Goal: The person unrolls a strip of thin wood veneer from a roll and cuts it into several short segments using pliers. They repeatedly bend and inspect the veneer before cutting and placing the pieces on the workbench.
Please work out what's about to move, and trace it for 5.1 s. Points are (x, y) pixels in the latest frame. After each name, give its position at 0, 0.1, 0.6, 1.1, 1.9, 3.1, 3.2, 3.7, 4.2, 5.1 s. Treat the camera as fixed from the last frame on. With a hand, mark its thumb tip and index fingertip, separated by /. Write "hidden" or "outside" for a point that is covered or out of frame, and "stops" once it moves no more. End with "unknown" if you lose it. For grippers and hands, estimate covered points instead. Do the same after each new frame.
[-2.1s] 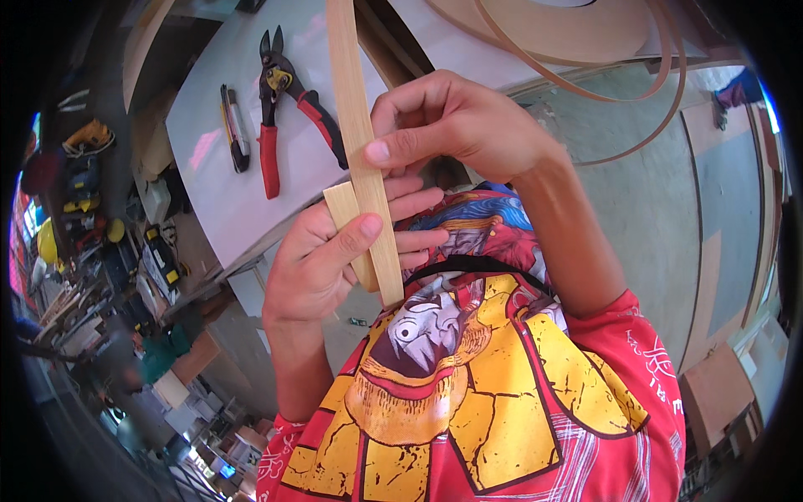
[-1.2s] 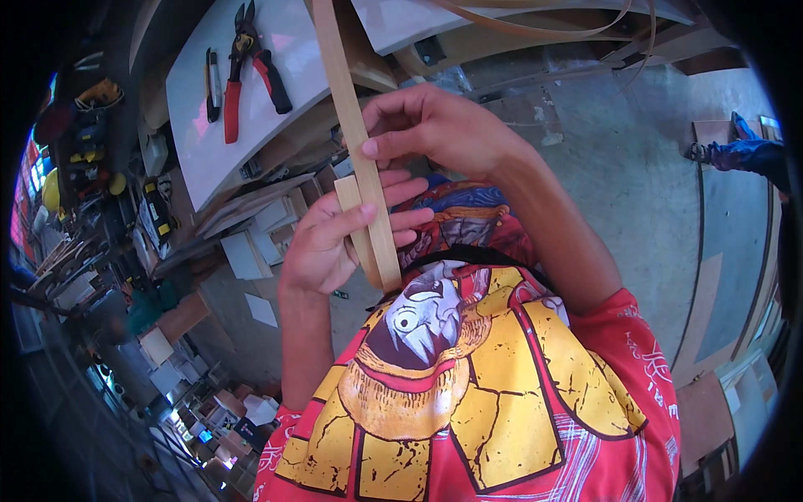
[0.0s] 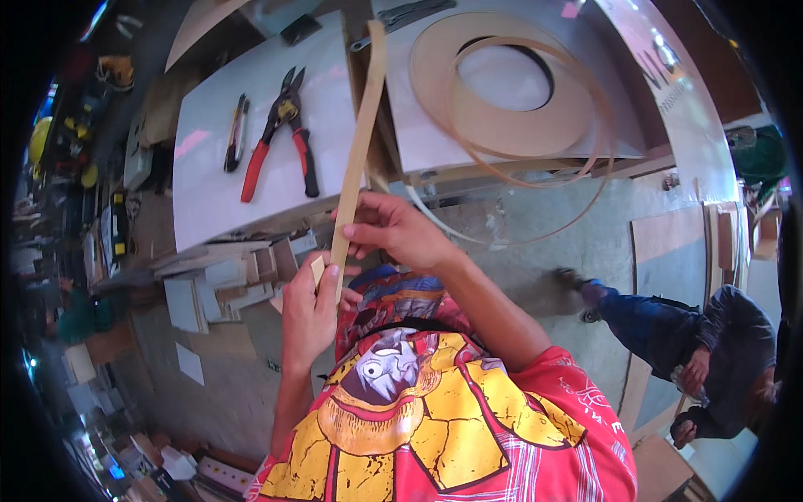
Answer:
long wood veneer strip: (358, 157) (357, 138) (316, 174) (309, 186) (277, 231) (308, 247) (309, 241) (319, 197) (325, 191) (324, 174)
short wood veneer strip: (319, 270) (316, 273) (300, 292) (283, 314) (259, 341) (321, 300) (318, 289) (229, 212) (234, 206) (228, 203)
left hand: (331, 268)/(342, 262) (331, 271)/(342, 261) (288, 250)/(306, 250) (277, 265)/(314, 259) (219, 259)/(306, 308) (312, 261)/(316, 257) (312, 250)/(313, 247) (314, 177)/(304, 190) (321, 173)/(314, 190) (321, 175)/(315, 190)
right hand: (346, 233)/(336, 226) (343, 240)/(335, 234) (317, 259)/(320, 258) (301, 218)/(304, 209) (268, 295)/(263, 278) (341, 295)/(339, 290) (341, 287)/(339, 281) (335, 228)/(330, 245) (338, 221)/(329, 244) (337, 221)/(334, 241)

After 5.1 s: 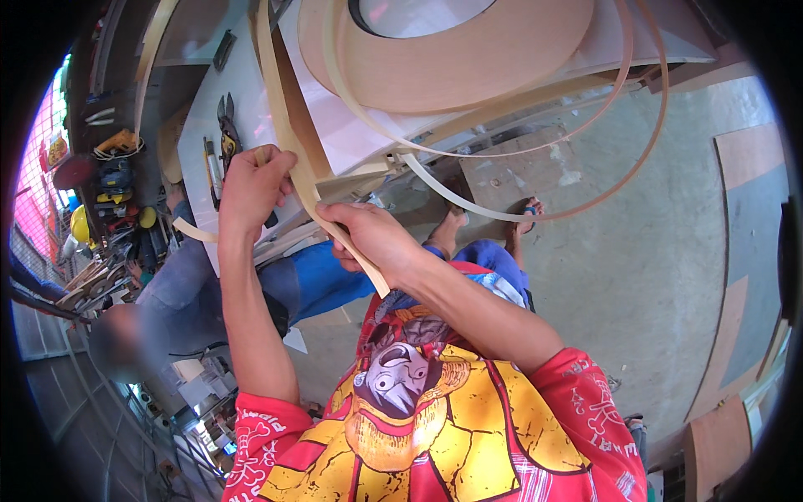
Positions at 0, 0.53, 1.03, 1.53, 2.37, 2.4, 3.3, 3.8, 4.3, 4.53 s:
long wood veneer strip: (291, 153) (291, 156) (285, 150) (279, 154) (299, 145) (298, 144) (301, 107) (298, 116) (302, 119) (304, 119)
short wood veneer strip: (194, 231) (193, 222) (190, 232) (224, 172) (288, 226) (288, 224) (287, 192) (293, 197) stops
left hand: (291, 155)/(290, 174) (290, 157)/(283, 175) (289, 157)/(280, 176) (241, 161)/(256, 158) (261, 175)/(269, 167) (263, 168)/(269, 164) (281, 145)/(264, 163) (283, 152)/(254, 170) stops
right hand: (321, 204)/(322, 229) (312, 198)/(312, 222) (303, 195)/(301, 218) (299, 227)/(301, 229) (307, 253)/(319, 267) (307, 249)/(318, 264) (296, 214)/(299, 211) (303, 222)/(307, 207) (308, 218)/(312, 206) (308, 216)/(315, 208)

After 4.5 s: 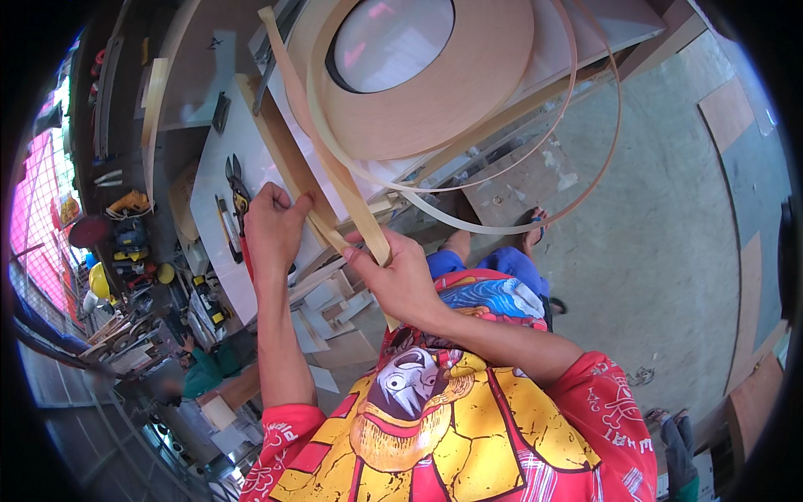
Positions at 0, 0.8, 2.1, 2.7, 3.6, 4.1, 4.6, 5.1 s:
long wood veneer strip: (329, 157) (303, 100) (333, 24) (327, 13) (354, 19) (343, 25) (321, 34) (320, 42)
short wood veneer strip: (331, 235) (108, 180) hidden hidden hidden hidden hidden hidden
left hand: (309, 196)/(283, 214) (124, 217)/(124, 203) unknown
right hand: (347, 249)/(351, 241) (327, 247)/(340, 209) (367, 174)/(377, 158) (410, 172)/(408, 124) (417, 161)/(421, 128) (396, 178)/(407, 138) (358, 181)/(383, 134) (372, 190)/(389, 142)

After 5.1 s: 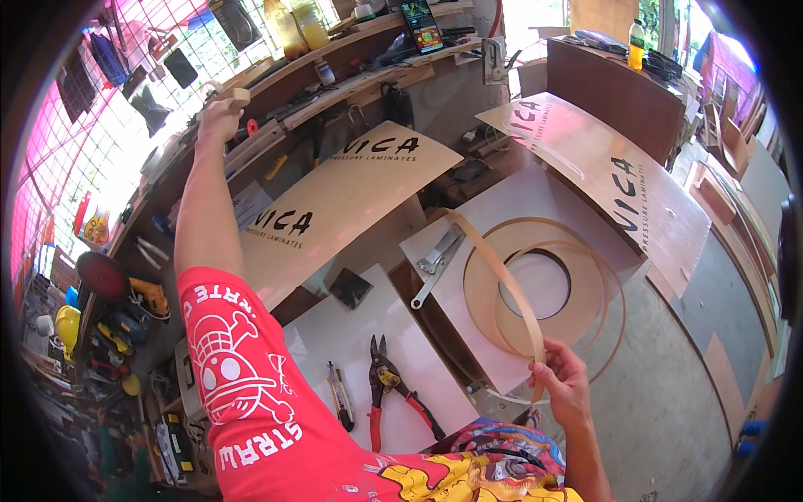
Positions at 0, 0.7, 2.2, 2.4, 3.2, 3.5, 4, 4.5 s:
long wood veneer strip: (508, 279) (504, 275) (501, 280) (511, 272) (416, 410) (404, 430) (338, 435) (351, 445)
short wood veneer strip: (235, 95) (227, 76) hidden hidden hidden hidden hidden hidden
curled wood veneer strip: (226, 95) (218, 73) hidden hidden hidden hidden hidden hidden
left hand: (235, 112)/(230, 103) (197, 69)/(188, 67) (178, 56)/(183, 62) unknown
right hand: (536, 365)/(537, 342) (534, 366)/(536, 349) (518, 366)/(522, 350) (509, 361)/(508, 342) (463, 441)/(464, 431) (449, 431)/(427, 421) (395, 393)/(394, 372) (433, 367)/(427, 358)

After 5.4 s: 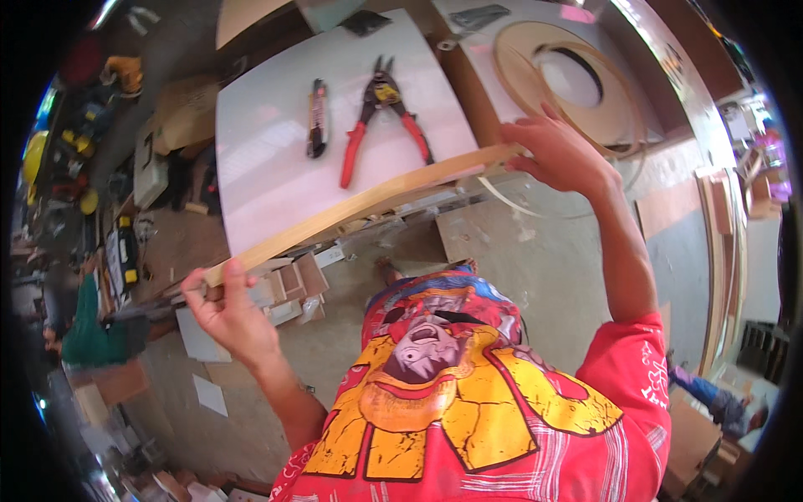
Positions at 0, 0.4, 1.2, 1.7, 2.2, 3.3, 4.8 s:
long wood veneer strip: (358, 203) (327, 228) (353, 181) (342, 167) (384, 143) (404, 87) (452, 124)
left hand: (227, 261)/(207, 266) (192, 301)/(172, 300) (274, 340)/(249, 356) (225, 275)/(223, 300) (237, 203)/(200, 124) (404, 79)/(385, 131) (434, 126)/(429, 132)
right hand: (515, 165)/(506, 140) (488, 176)/(471, 144) (409, 143)/(404, 134) (449, 104)/(430, 90) (444, 131)/(416, 109) (441, 74)/(447, 70) (508, 97)/(480, 73)

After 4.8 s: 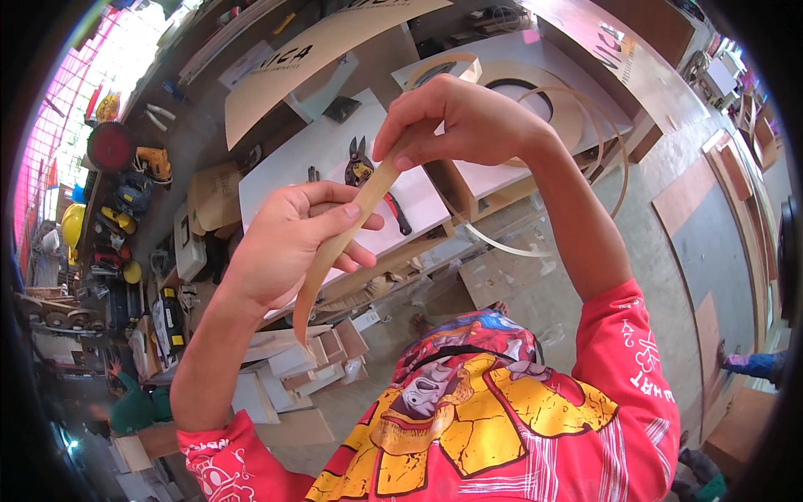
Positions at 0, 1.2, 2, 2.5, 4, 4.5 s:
long wood veneer strip: (370, 195) (255, 304) (295, 290) (297, 288) (313, 270) (280, 229)
left hand: (352, 201)/(364, 202) (282, 324)/(285, 318) (325, 299)/(329, 299) (324, 301)/(329, 301) (274, 357)/(281, 353) (231, 303)/(241, 313)
right hand: (401, 166)/(383, 156) (227, 298)/(225, 310) (252, 294)/(250, 294) (253, 295)/(263, 285) (276, 350)/(277, 341) (364, 247)/(398, 216)

